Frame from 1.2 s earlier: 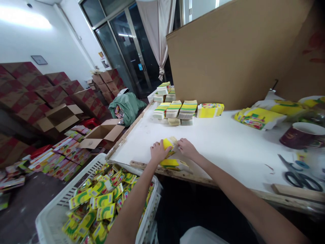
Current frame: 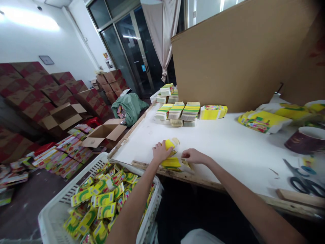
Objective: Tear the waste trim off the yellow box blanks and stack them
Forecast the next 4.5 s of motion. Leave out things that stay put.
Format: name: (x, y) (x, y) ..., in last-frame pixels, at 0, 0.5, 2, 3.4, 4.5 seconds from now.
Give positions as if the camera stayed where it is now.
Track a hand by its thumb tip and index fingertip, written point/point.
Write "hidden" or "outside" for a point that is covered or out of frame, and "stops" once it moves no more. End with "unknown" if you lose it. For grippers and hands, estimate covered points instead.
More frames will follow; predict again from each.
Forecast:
right hand: (188, 160)/(183, 159) (184, 148)/(178, 145) (190, 156)/(182, 152) (178, 146)/(178, 145) (186, 158)/(183, 156)

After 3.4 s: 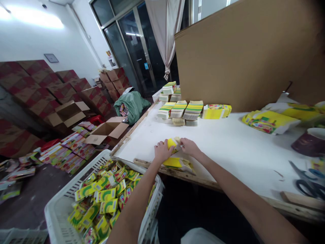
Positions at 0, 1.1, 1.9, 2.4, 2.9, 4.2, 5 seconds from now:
right hand: (179, 145)/(180, 144) (188, 157)/(184, 156) (177, 145)/(179, 143) (174, 151)/(176, 150) (187, 157)/(186, 156) (177, 148)/(178, 147) (184, 146)/(181, 145)

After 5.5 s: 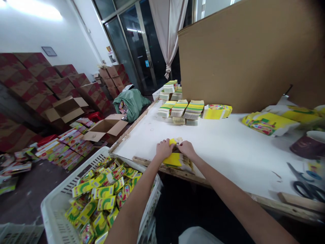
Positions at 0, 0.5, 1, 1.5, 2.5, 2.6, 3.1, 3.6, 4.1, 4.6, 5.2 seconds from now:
right hand: (175, 147)/(178, 147) (180, 146)/(181, 144) (185, 144)/(179, 141) (181, 144)/(179, 142) (184, 152)/(183, 151) (186, 153)/(185, 152) (185, 143)/(181, 143) (177, 144)/(178, 142) (178, 143)/(178, 142) (185, 143)/(179, 139) (177, 141)/(179, 139)

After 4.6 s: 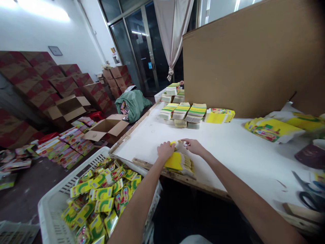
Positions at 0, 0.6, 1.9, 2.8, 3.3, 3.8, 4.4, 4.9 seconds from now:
right hand: (187, 146)/(181, 143) (179, 145)/(180, 143) (186, 144)/(180, 143) (174, 148)/(176, 148) (186, 155)/(184, 154) (185, 144)/(181, 143) (176, 145)/(178, 144) (181, 146)/(181, 145)

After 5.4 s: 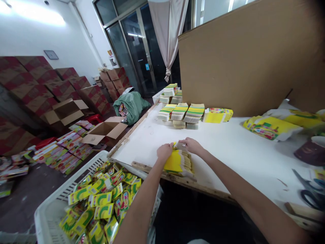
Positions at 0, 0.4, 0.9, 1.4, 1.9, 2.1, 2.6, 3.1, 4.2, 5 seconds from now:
left hand: (173, 143)/(170, 148) (173, 143)/(169, 148) (174, 144)/(170, 148) (174, 147)/(171, 147) (172, 144)/(169, 148) (172, 146)/(169, 148) (173, 146)/(169, 148) (173, 145)/(172, 146) (161, 143)/(165, 148) (165, 157)/(162, 147)
right hand: (186, 144)/(180, 141) (183, 145)/(180, 145) (180, 144)/(180, 142) (174, 145)/(175, 144) (180, 145)/(180, 145) (189, 155)/(185, 154) (182, 144)/(177, 140) (179, 143)/(179, 142) (183, 148)/(180, 151) (189, 163)/(187, 149)

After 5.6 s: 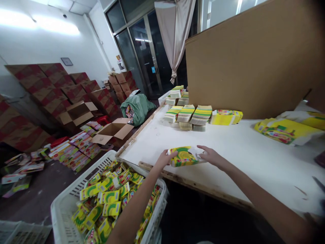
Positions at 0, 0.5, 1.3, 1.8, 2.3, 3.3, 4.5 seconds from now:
left hand: (176, 154)/(172, 153) (166, 147)/(160, 147) (196, 171)/(195, 172) (192, 175)/(191, 175) (191, 176)/(190, 176) (206, 180)/(207, 182) (176, 168)/(186, 160)
right hand: (198, 156)/(196, 148) (213, 144)/(208, 143) (210, 175)/(199, 159) (203, 176)/(195, 162) (210, 166)/(195, 164) (207, 173)/(197, 169) (230, 162)/(206, 159)

